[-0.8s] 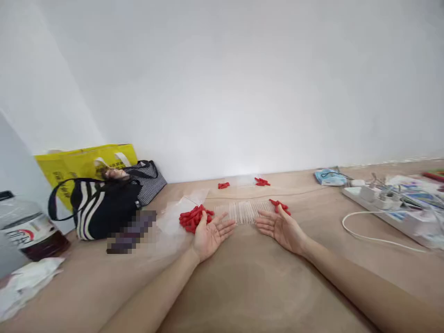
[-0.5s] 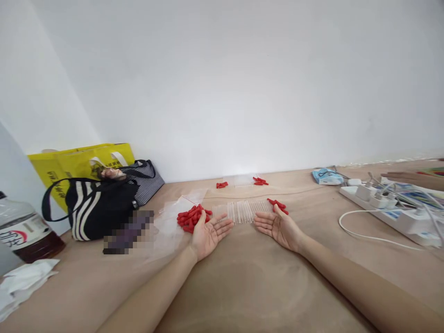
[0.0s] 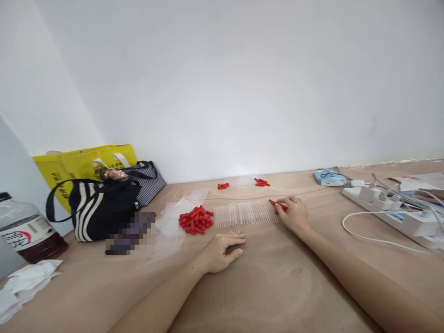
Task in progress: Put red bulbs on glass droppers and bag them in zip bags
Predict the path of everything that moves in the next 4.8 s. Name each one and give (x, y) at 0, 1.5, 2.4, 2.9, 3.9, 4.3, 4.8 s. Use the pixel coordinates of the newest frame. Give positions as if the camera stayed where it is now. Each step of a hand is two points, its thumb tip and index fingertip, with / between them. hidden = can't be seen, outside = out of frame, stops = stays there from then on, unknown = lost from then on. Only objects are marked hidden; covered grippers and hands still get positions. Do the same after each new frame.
red rubber bulb: hidden (282, 205) (248, 225) (250, 226) (249, 227) (251, 230) (251, 226)
clear glass dropper tube: hidden (233, 213) (236, 228) (238, 229) stops
left hand: (243, 253)/(250, 242) (231, 214)/(231, 217) (231, 230)/(234, 231) (230, 231)/(237, 232) (233, 233)/(238, 231) stops
right hand: (278, 204)/(277, 203) (275, 203)/(273, 203) (250, 227)/(245, 226) (250, 230)/(247, 232) (246, 233)/(245, 233) (248, 236)/(246, 232) (247, 231)/(247, 228)

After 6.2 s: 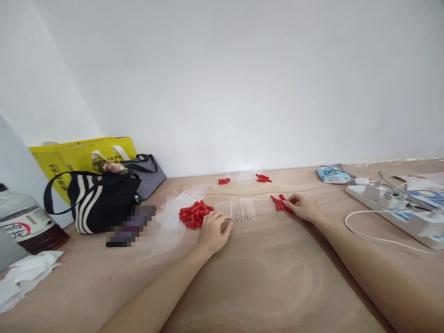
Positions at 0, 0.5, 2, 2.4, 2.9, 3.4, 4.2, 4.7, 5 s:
red rubber bulb: hidden (284, 203) (253, 228) (254, 228) (253, 222) (252, 227) (252, 232) stops
clear glass dropper tube: hidden (232, 206) (238, 212) (236, 232) (238, 227) (241, 227) (242, 231) stops
left hand: (231, 223)/(232, 222) (233, 210)/(229, 211) (232, 215)/(231, 218) (232, 236)/(231, 233) (237, 226)/(236, 230) (239, 229)/(241, 230) (240, 231)/(242, 236) stops
right hand: (284, 202)/(287, 204) (282, 198)/(283, 202) (254, 230)/(251, 230) (253, 232)/(249, 226) (254, 225)/(252, 226) (251, 231)/(246, 228) (249, 234)/(247, 235) stops

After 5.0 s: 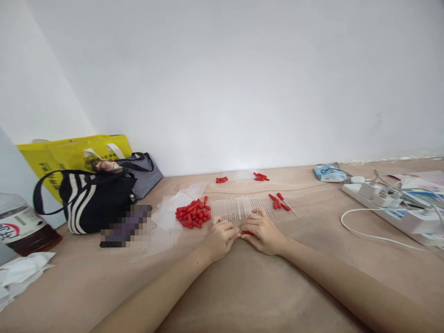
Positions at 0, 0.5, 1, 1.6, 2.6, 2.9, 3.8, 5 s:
red rubber bulb: (247, 233) (253, 226) (253, 230) (250, 213) (281, 203) (273, 197) stops
clear glass dropper tube: (239, 234) (240, 228) (239, 230) (237, 222) (287, 213) (286, 211) hidden (285, 211)
red rubber bulb: hidden hidden hidden hidden hidden hidden (260, 207) (233, 236)
left hand: (239, 232)/(240, 237) (234, 230)/(234, 232) (236, 231)/(235, 236) (235, 227)/(234, 233) (234, 226)/(237, 234) (234, 226)/(236, 234) (236, 229)/(237, 216) (236, 239)/(242, 238)
right hand: (243, 235)/(243, 237) (248, 231)/(247, 228) (246, 233)/(248, 234) (243, 221)/(244, 221) (284, 200)/(288, 204) (286, 206)/(289, 209) (263, 205)/(265, 212) (250, 205)/(254, 210)

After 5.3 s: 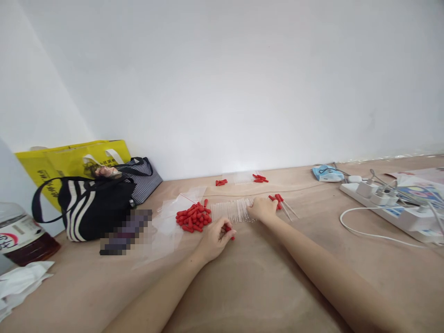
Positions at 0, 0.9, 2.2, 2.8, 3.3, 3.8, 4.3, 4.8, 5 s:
red rubber bulb: (228, 231) (228, 225) (231, 237) (232, 238) (235, 233) (282, 194) stops
clear glass dropper tube: (248, 211) (242, 224) (246, 234) (245, 235) (247, 233) (287, 210) stops
left hand: (235, 231)/(232, 232) (230, 226)/(231, 226) (240, 235)/(239, 241) (241, 237)/(240, 243) (238, 235)/(240, 231) (234, 237)/(238, 223) (235, 237)/(238, 236) stops
right hand: (251, 208)/(255, 210) (258, 227)/(244, 222) (253, 234)/(250, 238) (251, 235)/(247, 239) (253, 235)/(249, 235) (286, 201)/(289, 201) (286, 205)/(287, 204) (282, 208)/(279, 207) (283, 204)/(279, 205)

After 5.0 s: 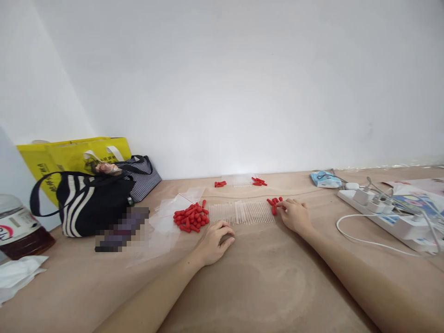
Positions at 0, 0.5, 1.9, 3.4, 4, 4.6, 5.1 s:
red rubber bulb: (278, 209) (236, 228) (225, 229) (225, 224) (227, 231) (230, 238) (230, 241)
clear glass dropper tube: hidden hidden (241, 210) (239, 225) (241, 231) (243, 235) (242, 238)
left hand: (232, 239)/(235, 239) (232, 223)/(234, 221) (229, 230)/(232, 230) (227, 227)/(231, 227) (232, 231)/(234, 233) (237, 236)/(238, 242) (239, 240)/(239, 246)
right hand: (281, 208)/(277, 208) (242, 233)/(237, 232) (244, 211)/(247, 211) (255, 232)/(243, 227) (251, 237)/(245, 237) (253, 237)/(248, 240) (250, 238)/(246, 243)

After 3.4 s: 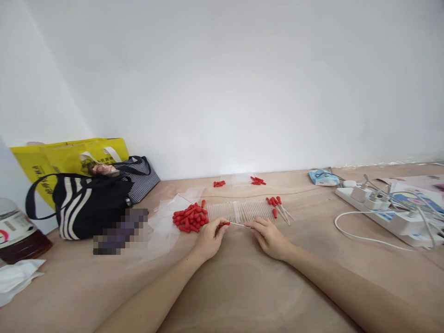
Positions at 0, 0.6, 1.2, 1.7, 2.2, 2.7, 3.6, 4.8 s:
red rubber bulb: (224, 224) (226, 231) (229, 238) (230, 240) (229, 235) (229, 236) (276, 199) (276, 197)
clear glass dropper tube: (238, 225) (240, 231) (242, 234) (242, 238) (242, 235) (242, 234) (283, 208) (286, 211)
red rubber bulb: (275, 214) (275, 214) (275, 214) (275, 214) (275, 214) (275, 214) (275, 214) (245, 231)
left hand: (227, 226)/(230, 227) (231, 231)/(234, 232) (236, 236)/(237, 241) (239, 239)/(239, 245) (237, 235)/(234, 241) (236, 236)/(236, 241) (233, 239)/(236, 235) (233, 239)/(233, 230)
right hand: (254, 231)/(242, 226) (251, 236)/(245, 236) (253, 236)/(247, 239) (249, 237)/(246, 242) (249, 236)/(246, 241) (248, 234)/(246, 236) (281, 206)/(283, 202) (245, 232)/(240, 225)

